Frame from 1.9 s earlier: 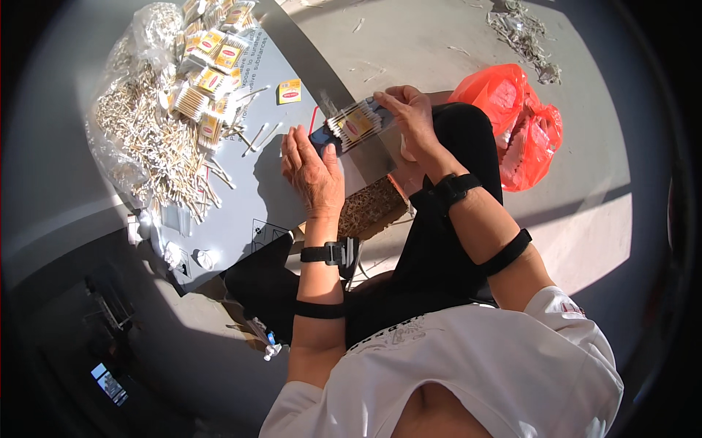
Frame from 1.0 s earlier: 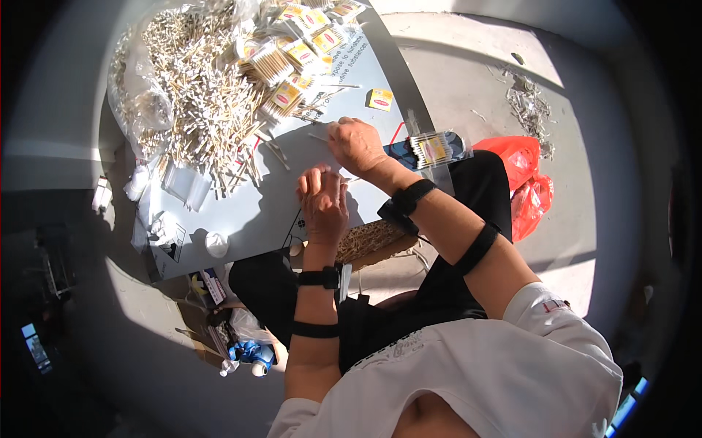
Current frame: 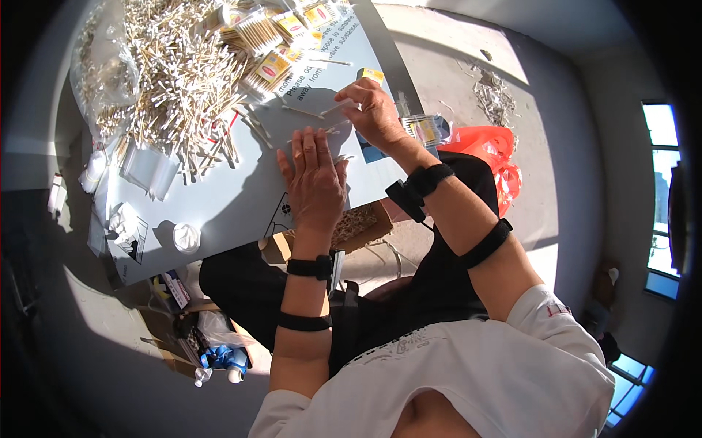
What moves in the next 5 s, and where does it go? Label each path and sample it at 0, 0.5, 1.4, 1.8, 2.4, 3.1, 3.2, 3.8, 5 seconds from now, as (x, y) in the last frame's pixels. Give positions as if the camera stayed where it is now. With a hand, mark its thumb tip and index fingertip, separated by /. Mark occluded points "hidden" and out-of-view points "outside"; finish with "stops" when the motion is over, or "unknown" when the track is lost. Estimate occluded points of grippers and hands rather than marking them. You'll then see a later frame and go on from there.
row of wooden cotton swabs: (335, 159) (330, 147) (322, 150) (324, 150) (326, 150) (325, 152) (325, 152) (325, 152) (330, 151)
left hand: (342, 161)/(318, 130) (338, 160)/(314, 125) (301, 138)/(275, 116) (333, 173)/(306, 125) (332, 177)/(312, 136) (331, 184)/(315, 139) (332, 185)/(315, 140) (311, 189)/(323, 177) (343, 172)/(314, 134)
right hand: (343, 110)/(340, 99) (315, 125)/(315, 121) (347, 122)/(340, 104) (347, 154)/(343, 137) (345, 172)/(349, 169) (343, 157)/(339, 133) (345, 157)/(341, 134) (361, 163)/(359, 150) (345, 140)/(336, 125)

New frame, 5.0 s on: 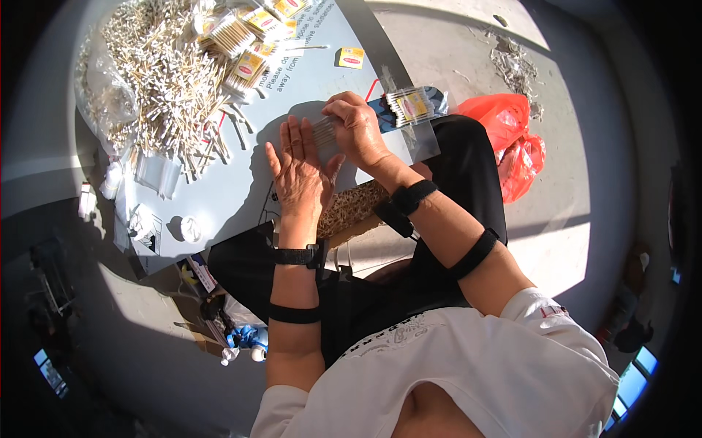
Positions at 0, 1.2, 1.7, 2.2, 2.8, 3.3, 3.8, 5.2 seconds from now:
single wooden cotton swab: (310, 47) (296, 94) hidden hidden hidden hidden hidden hidden
left hand: (337, 155)/(302, 120) (340, 155)/(305, 123) (345, 165)/(320, 131) (344, 159)/(307, 126) (343, 156)/(309, 124) (340, 148)/(298, 121) (268, 123)/(272, 112) (281, 117)/(279, 104)
right hand: (336, 122)/(324, 109) (321, 88)/(319, 87) (253, 121)/(259, 118) (252, 120)/(265, 113) (259, 102)/(262, 104) (312, 110)/(311, 109) (315, 118)/(311, 109) (326, 121)/(323, 101)

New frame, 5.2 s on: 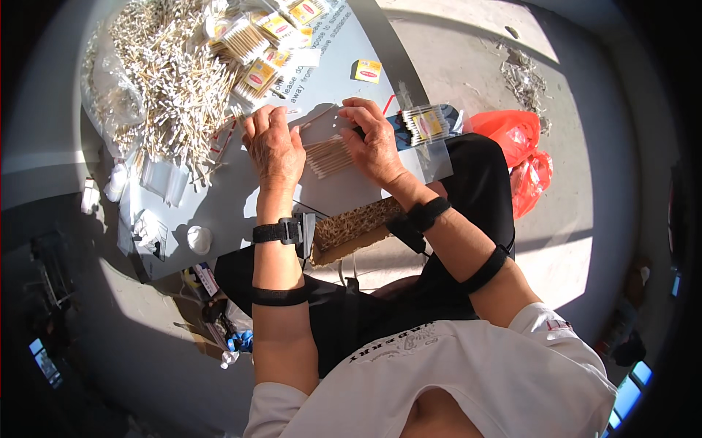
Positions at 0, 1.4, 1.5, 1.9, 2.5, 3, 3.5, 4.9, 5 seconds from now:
row of wooden cotton swabs: (328, 157) (328, 145) (327, 142) (323, 151) (321, 148) (325, 150) (332, 151) stops
left hand: (295, 128)/(294, 115) (338, 162)/(307, 127) (339, 161)/(307, 125) (252, 132)/(236, 131) (283, 131)/(285, 124) (283, 116)/(282, 99) (295, 138)/(300, 130) (333, 152)/(294, 119) (336, 152)/(294, 119)
right hand: (341, 135)/(339, 114) (334, 128)/(335, 121) (332, 125)/(336, 118) (334, 125)/(340, 121) (338, 126)/(340, 120) (339, 124)/(335, 106) (326, 114)/(315, 102) (331, 126)/(330, 121) (327, 123)/(328, 120)

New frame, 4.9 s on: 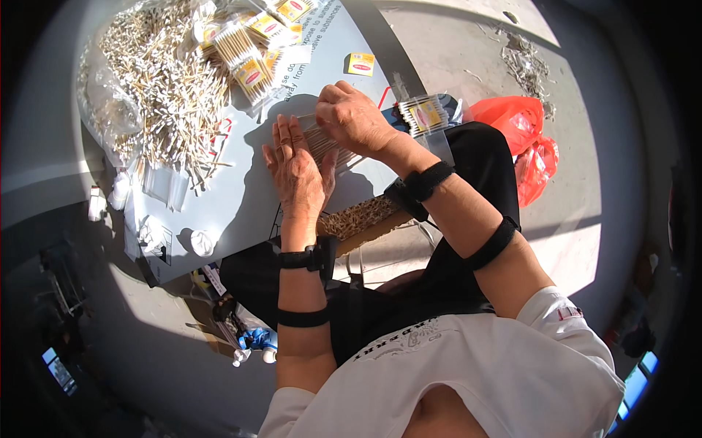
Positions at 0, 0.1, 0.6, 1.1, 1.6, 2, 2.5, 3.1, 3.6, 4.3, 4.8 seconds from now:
left hand: (330, 148)/(289, 117) (333, 148)/(288, 118) (330, 139)/(295, 106) (309, 134)/(294, 102) (338, 148)/(293, 119) (342, 146)/(297, 112) (332, 151)/(293, 121) (363, 159)/(320, 123) (303, 134)/(274, 114) (361, 172)/(319, 125) (357, 182)/(324, 136)
right hand: (326, 122)/(325, 117) (322, 120)/(323, 116) (329, 101)/(331, 100) (378, 186)/(381, 179) (342, 103)/(339, 95) (347, 125)/(345, 114) (362, 128)/(356, 106) (357, 103)/(346, 88) (348, 102)/(337, 89) (364, 122)/(359, 112) (365, 162)/(362, 156)

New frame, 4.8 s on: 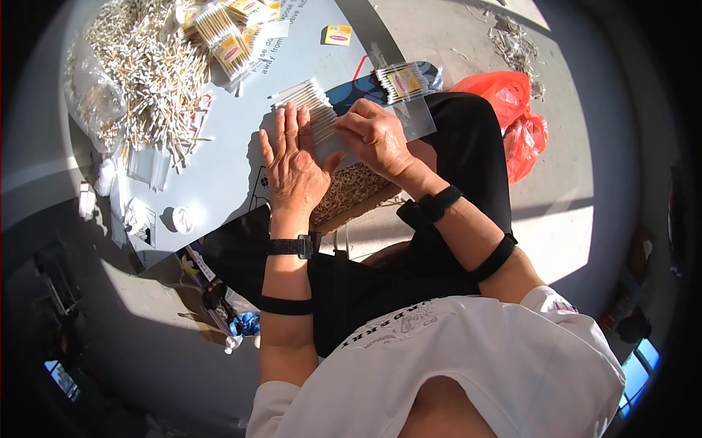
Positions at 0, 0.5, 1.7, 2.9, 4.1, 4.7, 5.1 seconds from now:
small bunch of cotton swabs: hidden hidden hidden hidden (266, 88) (282, 78) (282, 78)
right hand: (345, 131)/(342, 125) (342, 124)/(339, 119) (335, 114)/(331, 110) (326, 101)/(322, 97) (315, 72)/(312, 64) (331, 106)/(322, 80) (347, 127)/(339, 114)

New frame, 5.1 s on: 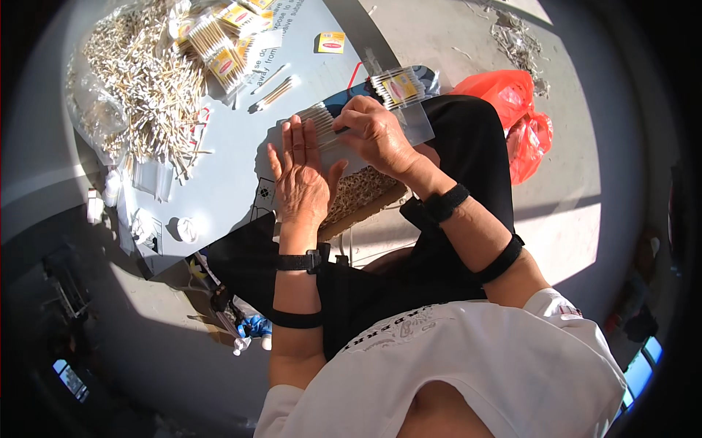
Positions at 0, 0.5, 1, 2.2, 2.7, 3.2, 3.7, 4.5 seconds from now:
right hand: (346, 135)/(338, 123) (347, 139)/(348, 133) (345, 126)/(348, 125) (330, 142)/(320, 117) (335, 121)/(338, 118) (339, 120)/(342, 118) (338, 116)/(342, 109) (335, 129)/(325, 106)

